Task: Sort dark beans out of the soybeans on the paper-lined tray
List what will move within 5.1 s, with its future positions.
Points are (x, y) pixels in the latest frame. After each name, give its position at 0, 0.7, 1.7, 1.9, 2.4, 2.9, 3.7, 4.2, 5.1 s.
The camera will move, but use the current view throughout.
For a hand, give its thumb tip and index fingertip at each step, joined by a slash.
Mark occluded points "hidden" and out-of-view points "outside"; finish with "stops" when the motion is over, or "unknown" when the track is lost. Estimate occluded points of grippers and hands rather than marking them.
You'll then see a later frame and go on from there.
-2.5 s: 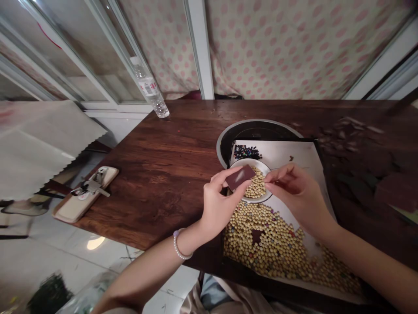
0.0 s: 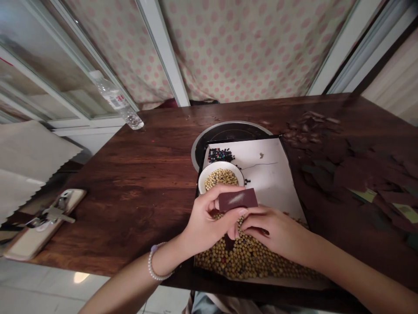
folded maroon sandpaper piece: (238, 201) (245, 212) stops
left hand: (245, 211)/(246, 192) (253, 223)/(253, 206) (248, 221)/(248, 201) (249, 221)/(250, 202) (248, 221)/(250, 202) (249, 222)/(250, 203) stops
right hand: (247, 229)/(239, 238) (263, 215)/(252, 212) (261, 216)/(254, 214) (262, 216)/(254, 214) (263, 213)/(254, 212) (261, 215)/(254, 215) (261, 212)/(253, 212) (262, 214)/(254, 213) (263, 216)/(254, 215)

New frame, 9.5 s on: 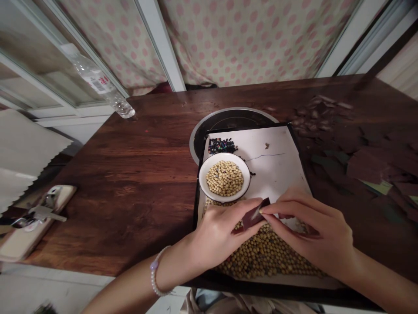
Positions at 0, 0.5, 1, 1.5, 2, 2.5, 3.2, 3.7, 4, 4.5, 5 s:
pale yellow soybean: (261, 212) (262, 209) (263, 211) (262, 213) (260, 220) (264, 209) (264, 213) (268, 207) (267, 207) (262, 217) (263, 211)
right hand: (274, 215)/(265, 215) (275, 214)/(267, 212) (273, 215)/(268, 214) (274, 219)/(267, 218) (274, 218)/(268, 219) (275, 215)/(268, 215) (274, 219)/(268, 219) (276, 212)/(274, 210) (277, 215)/(271, 210) (275, 217)/(268, 218) (274, 218)/(267, 217)

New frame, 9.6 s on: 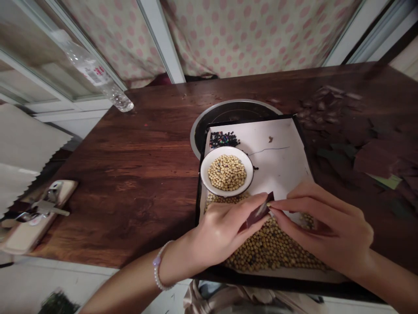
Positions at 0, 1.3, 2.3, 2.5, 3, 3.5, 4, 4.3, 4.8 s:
folded maroon sandpaper piece: (260, 210) (259, 209) (250, 198) (254, 197) (253, 204) (241, 193) (251, 199) (256, 205) (257, 213)
left hand: (264, 223)/(267, 199) (263, 220)/(269, 199) (262, 215)/(261, 187) (264, 213)/(264, 187) (261, 212)/(268, 189) (250, 198)/(253, 174) (260, 207)/(267, 188) (266, 215)/(268, 202) (269, 223)/(260, 213)
right hand: (280, 212)/(273, 208) (278, 212)/(270, 210) (277, 182)/(258, 174) (282, 202)/(267, 204) (275, 202)/(274, 214) (274, 225)/(269, 229) (266, 252)/(260, 256) (266, 249)/(261, 252) (291, 235)/(283, 233)

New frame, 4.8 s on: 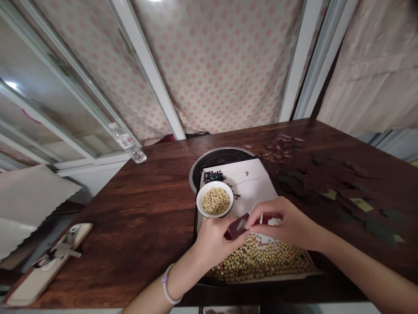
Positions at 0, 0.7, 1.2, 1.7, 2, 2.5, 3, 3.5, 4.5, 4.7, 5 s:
folded maroon sandpaper piece: (239, 227) (240, 227) (241, 230) (242, 229) (241, 227) (242, 226) (239, 223) (240, 222) (240, 225) (235, 219) (233, 214)
pale yellow soybean: hidden (241, 226) (240, 228) (238, 228) (238, 227) (238, 226) (237, 231) (241, 222) (225, 186) hidden hidden
left hand: (246, 232)/(242, 228) (244, 234)/(243, 213) (245, 236)/(245, 217) (245, 236)/(245, 215) (245, 234)/(245, 215) (245, 232)/(244, 214) (243, 229)/(243, 211) (243, 229)/(243, 211) (246, 232)/(245, 217) (243, 226)/(242, 212) (241, 221)/(240, 208)
right hand: (254, 232)/(250, 232) (248, 225)/(242, 229) (246, 228)/(242, 232) (246, 229)/(240, 231) (247, 230)/(239, 230) (247, 229)/(241, 228) (246, 228)/(241, 227) (247, 228)/(241, 226) (233, 190)/(228, 190) (265, 217)/(263, 222) (274, 266)/(267, 269)

